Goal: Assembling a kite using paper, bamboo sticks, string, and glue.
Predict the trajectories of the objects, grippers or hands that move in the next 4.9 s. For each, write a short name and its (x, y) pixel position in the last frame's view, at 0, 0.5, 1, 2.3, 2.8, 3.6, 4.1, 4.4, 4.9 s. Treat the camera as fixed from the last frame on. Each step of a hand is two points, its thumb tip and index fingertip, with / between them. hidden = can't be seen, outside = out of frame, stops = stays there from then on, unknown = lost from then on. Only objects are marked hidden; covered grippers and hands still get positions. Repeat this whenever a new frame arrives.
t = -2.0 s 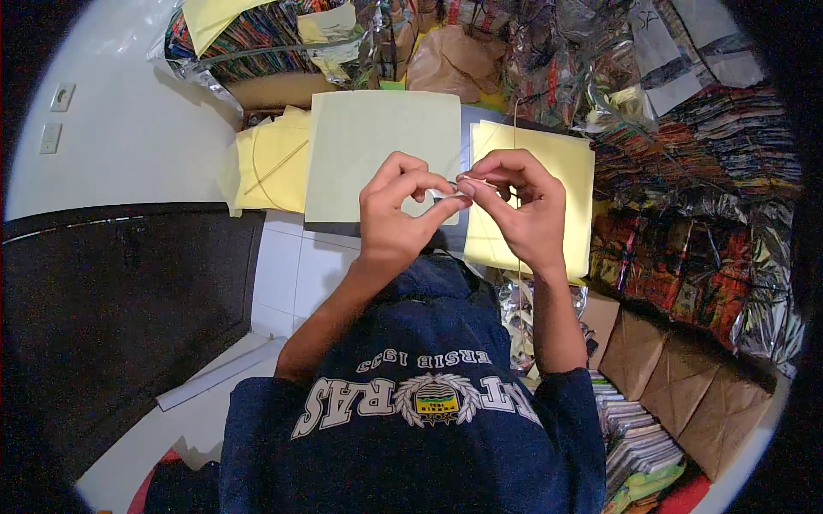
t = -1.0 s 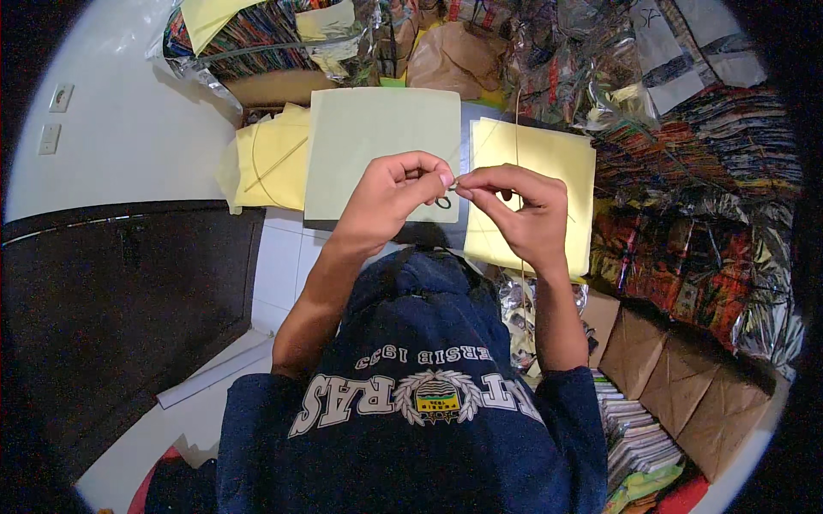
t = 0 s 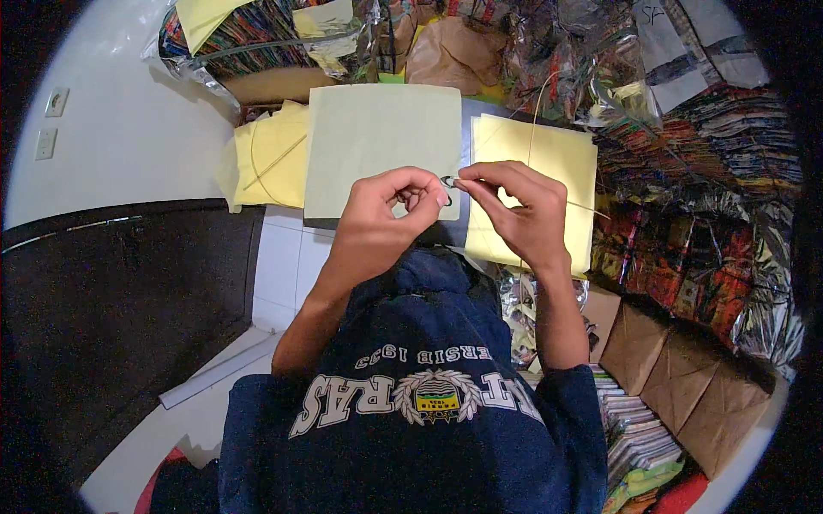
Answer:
bamboo kite frame: (527, 193) (524, 193) (531, 192) (518, 195) (519, 194) (511, 195) stops
left hand: (440, 196)/(440, 193) (435, 178)/(434, 178) (445, 195)/(441, 191) (433, 191)/(429, 188) (427, 200)/(428, 200) (427, 194)/(442, 186) (430, 195)/(428, 185) (428, 193)/(426, 176) (428, 188)/(428, 180)
right hand: (467, 184)/(466, 171) (461, 199)/(459, 190) (470, 189)/(465, 179) (458, 193)/(452, 183) (463, 191)/(448, 176) (456, 190)/(451, 174) (455, 186)/(447, 170) (453, 187)/(445, 170) (451, 184)/(451, 174)

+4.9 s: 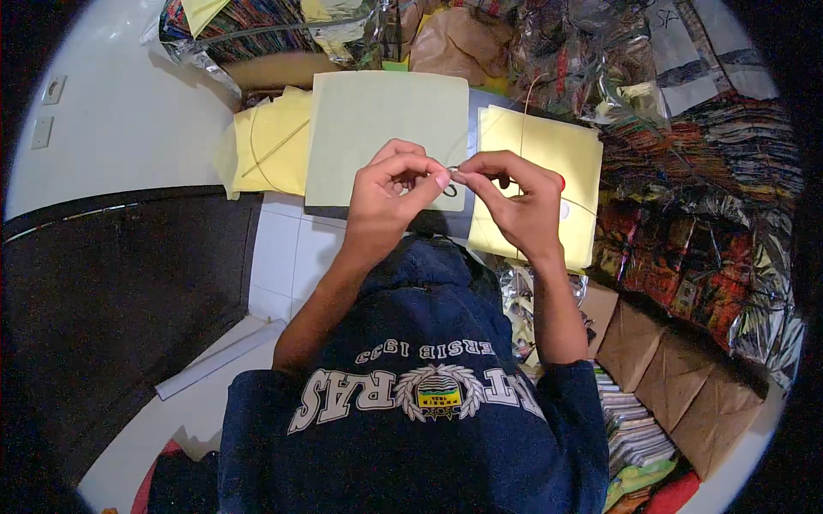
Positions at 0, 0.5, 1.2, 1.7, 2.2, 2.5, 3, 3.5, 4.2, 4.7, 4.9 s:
bamboo kite frame: (521, 188) (504, 192) (497, 199) (498, 196) (499, 197) (501, 196) (499, 194) (500, 193) (501, 190) stops
left hand: (440, 177)/(440, 170) (433, 189)/(439, 186) (434, 194)/(442, 195) (436, 189)/(439, 187) (422, 180)/(428, 173) (406, 172)/(423, 173) (415, 189)/(434, 188) (421, 198)/(433, 184) (426, 192)/(436, 178) stops
right hand: (464, 175)/(465, 165) (459, 194)/(453, 183) (449, 210)/(450, 198) (453, 209)/(448, 194) (458, 209)/(444, 191) (458, 202)/(450, 189) (455, 198)/(454, 192) (454, 195)/(456, 182) (457, 191)/(457, 182) (455, 183)/(453, 174) (453, 183)/(449, 171)

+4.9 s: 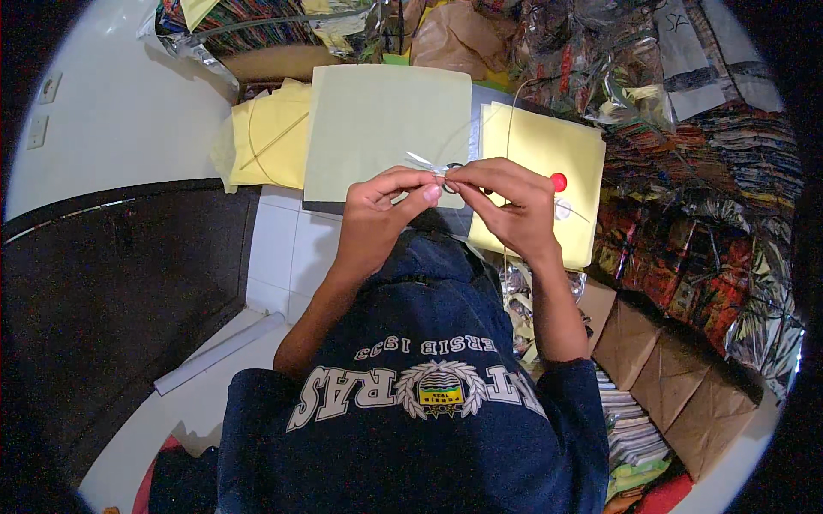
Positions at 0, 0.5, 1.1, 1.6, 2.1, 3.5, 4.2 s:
left hand: (433, 192)/(438, 180) (431, 194)/(437, 182) (433, 205)/(446, 186) (433, 203)/(445, 183) (440, 191)/(443, 180) (439, 178)/(440, 172) (433, 169)/(433, 159)

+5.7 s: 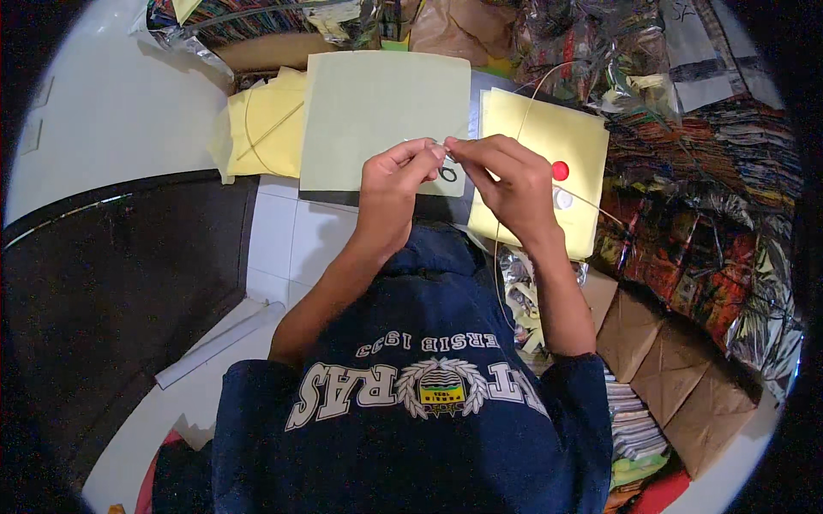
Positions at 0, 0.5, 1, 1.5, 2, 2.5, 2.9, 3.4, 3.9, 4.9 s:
bamboo kite frame: (511, 167) (512, 167) (513, 165) (513, 166) (509, 167) (513, 167) (512, 169) (511, 170) (511, 174) (508, 185)
left hand: (437, 151)/(444, 150) (438, 155)/(442, 150) (439, 154)/(444, 149) (437, 153)/(443, 152) (439, 157)/(442, 151) (440, 157)/(442, 151) (438, 158)/(443, 155) (436, 160)/(440, 159) (409, 149)/(414, 148) (420, 163)/(424, 160)
right hand: (462, 162)/(452, 142) (463, 161)/(456, 143) (464, 162)/(454, 145) (462, 162)/(454, 144) (460, 162)/(451, 145) (463, 168)/(453, 149) (463, 169)/(453, 151) (460, 167)/(456, 151) (462, 172)/(454, 158) (464, 184)/(451, 168)

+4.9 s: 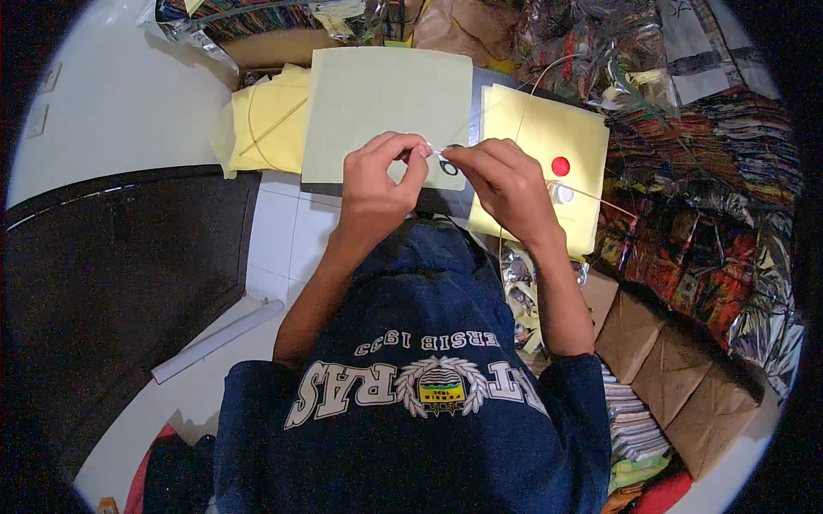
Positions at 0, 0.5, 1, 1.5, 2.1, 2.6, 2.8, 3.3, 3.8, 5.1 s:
bamboo kite frame: (509, 170) (501, 169) (489, 169) (442, 157) (415, 143) (404, 151) (399, 151) (401, 152) (387, 163) (376, 140)
left hand: (422, 148)/(425, 145) (401, 142)/(401, 134) (394, 156)/(397, 157) (363, 157)/(364, 155) (353, 165)/(358, 164) (375, 175)/(377, 177) (374, 177)/(378, 180) (368, 177)/(374, 181) (361, 197)/(365, 199) (360, 179)/(366, 179)
right hand: (465, 169)/(452, 152) (462, 176)/(444, 158) (445, 171)/(430, 157) (404, 167)/(384, 150) (396, 162)/(383, 154) (393, 171)/(384, 164) (394, 170)/(385, 161) (460, 218)/(462, 216) (465, 189)/(466, 187) (455, 179)/(460, 161)

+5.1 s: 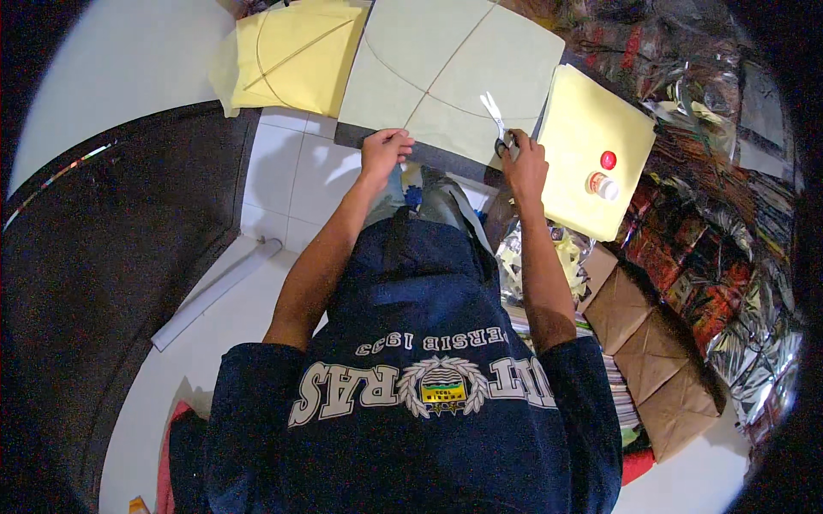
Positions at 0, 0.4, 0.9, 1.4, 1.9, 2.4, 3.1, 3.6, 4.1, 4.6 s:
bamboo kite frame: (427, 93) (427, 89) (424, 87) (412, 96) (396, 98) (403, 100) (403, 109) stops
black-handled scissors: (500, 125) (507, 134) (494, 243) (450, 219) (391, 162) (389, 166) (405, 170) (405, 165) (413, 160) (416, 154)
left hand: (404, 133)/(409, 133) (401, 127)/(406, 128) (394, 125)/(399, 126) (381, 134)/(381, 137) (370, 134)/(378, 133) (370, 145)/(378, 145) (375, 159)/(381, 157) stops
right hand: (508, 150)/(516, 132) (523, 160)/(522, 135) (493, 260)/(493, 225) (455, 235)/(451, 206) (409, 182)/(396, 174) (415, 192)/(398, 177) (436, 194)/(420, 171) (447, 182)/(418, 163) (459, 171)/(432, 157) (462, 163)/(431, 150)

